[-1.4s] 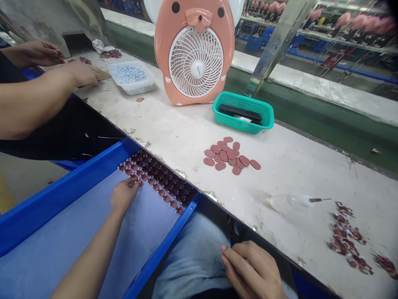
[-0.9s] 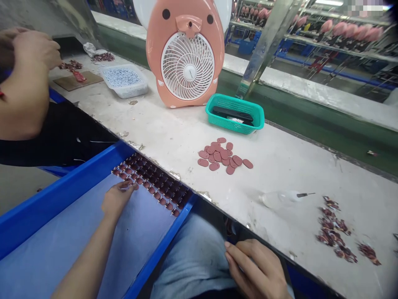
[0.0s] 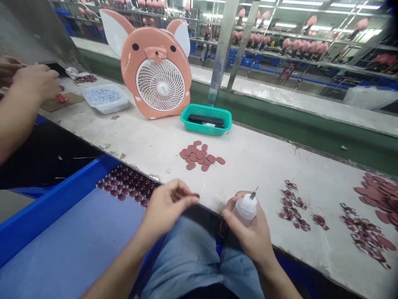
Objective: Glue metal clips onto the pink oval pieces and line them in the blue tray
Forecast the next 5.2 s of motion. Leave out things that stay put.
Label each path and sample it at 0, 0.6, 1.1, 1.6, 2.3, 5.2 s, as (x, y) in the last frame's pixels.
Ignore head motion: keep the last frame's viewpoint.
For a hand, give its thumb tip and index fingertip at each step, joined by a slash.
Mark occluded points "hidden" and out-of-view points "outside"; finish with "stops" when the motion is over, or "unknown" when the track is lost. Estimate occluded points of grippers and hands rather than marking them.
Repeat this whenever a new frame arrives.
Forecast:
clear plastic glue bottle: (246, 209) (237, 240) (281, 240) (279, 276) (269, 270) (242, 187)
pink oval piece: (193, 196) (212, 276) (198, 234) (202, 239) (202, 241) hidden
left hand: (196, 196)/(189, 198) (204, 296)/(212, 269) (198, 239)/(201, 228) (204, 251)/(202, 230) (209, 254)/(201, 231) unknown
right hand: (225, 209)/(233, 203) (227, 259)/(222, 233) (263, 239)/(267, 216) (259, 294)/(254, 242) (269, 286)/(256, 248) (241, 115)/(242, 113)

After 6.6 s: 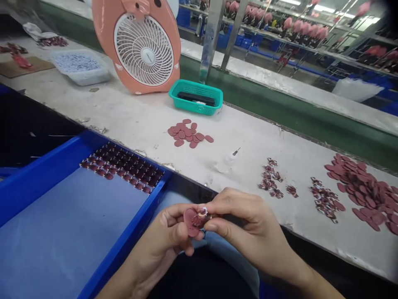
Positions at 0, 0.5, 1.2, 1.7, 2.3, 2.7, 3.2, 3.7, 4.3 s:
pink oval piece: (191, 221) (191, 217) (192, 215) (188, 214) (183, 215) (182, 217) (179, 218) (176, 217) (179, 207)
metal clip: (201, 216) (200, 215) (199, 212) (195, 212) (189, 215) (188, 219) (185, 226) (183, 232) (182, 214)
left hand: (187, 227)/(198, 212) (190, 220)/(200, 213) (191, 216)/(198, 214) (185, 213)/(196, 213) (179, 214)/(191, 217) (177, 218)/(187, 219) (178, 225)/(187, 213) (179, 229)/(183, 213) (177, 209)/(186, 210)
right hand: (204, 224)/(196, 216) (206, 221)/(196, 215) (204, 218)/(198, 216) (200, 218)/(192, 215) (194, 220)/(185, 217) (193, 223)/(184, 221) (191, 229)/(181, 225) (189, 235)/(182, 231) (187, 218)/(183, 217)

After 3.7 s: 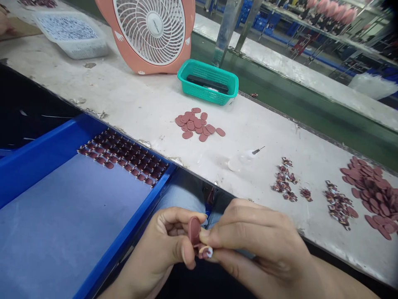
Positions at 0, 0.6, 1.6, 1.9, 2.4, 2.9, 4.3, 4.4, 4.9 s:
pink oval piece: (194, 231) (203, 218) (196, 208) (191, 210) (183, 212) (182, 215) (104, 170) stops
metal clip: (205, 251) (207, 227) (199, 206) (194, 210) (188, 212) (187, 212) (104, 170) stops
left hand: (203, 254)/(200, 223) (195, 221)/(201, 217) (194, 203)/(200, 207) (189, 206)/(195, 208) (174, 207)/(189, 203) (168, 203)/(190, 207) (111, 172)/(106, 172) (113, 172)/(108, 171) (115, 172)/(110, 170)
right hand: (210, 254)/(204, 252) (205, 231)/(201, 230) (202, 211)/(197, 208) (196, 214)/(191, 211) (197, 220)/(193, 197) (193, 218)/(187, 208) (178, 210)/(172, 209) (178, 209)/(172, 208) (181, 206)/(175, 205)

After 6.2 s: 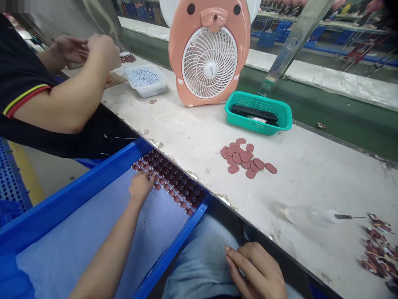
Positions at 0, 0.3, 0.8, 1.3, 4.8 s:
left hand: (154, 175)/(150, 171) (144, 169)/(142, 167) (251, 160)/(244, 145) (270, 182)/(273, 168) outside/(266, 263)
right hand: (233, 254)/(227, 252) (299, 256)/(321, 256) (291, 219)/(322, 200) (298, 227)/(318, 204) unknown

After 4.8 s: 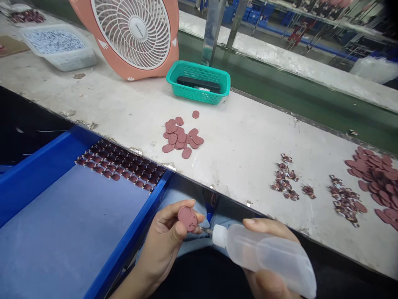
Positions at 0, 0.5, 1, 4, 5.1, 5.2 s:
clear plastic glue bottle: hidden hidden (263, 246) (223, 142) stops
pink oval piece: (187, 218) (187, 220) (188, 220) (209, 222) (198, 236) (198, 237)
metal clip: hidden hidden hidden (289, 201) (210, 241) (209, 241)
left hand: (183, 225)/(189, 204) (183, 226)/(188, 205) (185, 226)/(191, 205) (217, 222)/(211, 207) (198, 234)/(209, 231) (198, 232)/(210, 231)

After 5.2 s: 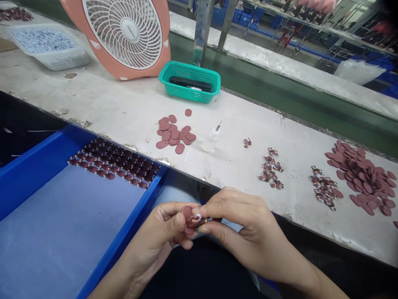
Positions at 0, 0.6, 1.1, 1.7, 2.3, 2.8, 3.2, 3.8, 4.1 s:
pink oval piece: (188, 218) (186, 215) (186, 218) (183, 216) (177, 218) (165, 199) (186, 188) (208, 210) (236, 203)
metal clip: (197, 219) (194, 219) (193, 222) (190, 221) (183, 220) (169, 199) (189, 188) (210, 209) (236, 202)
left hand: (188, 212)/(200, 215) (186, 210)/(196, 210) (189, 211)/(196, 210) (185, 213)/(190, 216) (173, 213)/(188, 210) (153, 189)/(162, 191) (126, 204)/(131, 209) (160, 204)/(157, 199) (164, 195)/(159, 189)
right hand: (202, 226)/(192, 219) (199, 223)/(187, 220) (199, 223)/(193, 234) (195, 225)/(183, 226) (188, 226)/(178, 218) (180, 200)/(171, 193) (193, 194)/(187, 187) (213, 213)/(210, 211) (237, 209)/(238, 205)

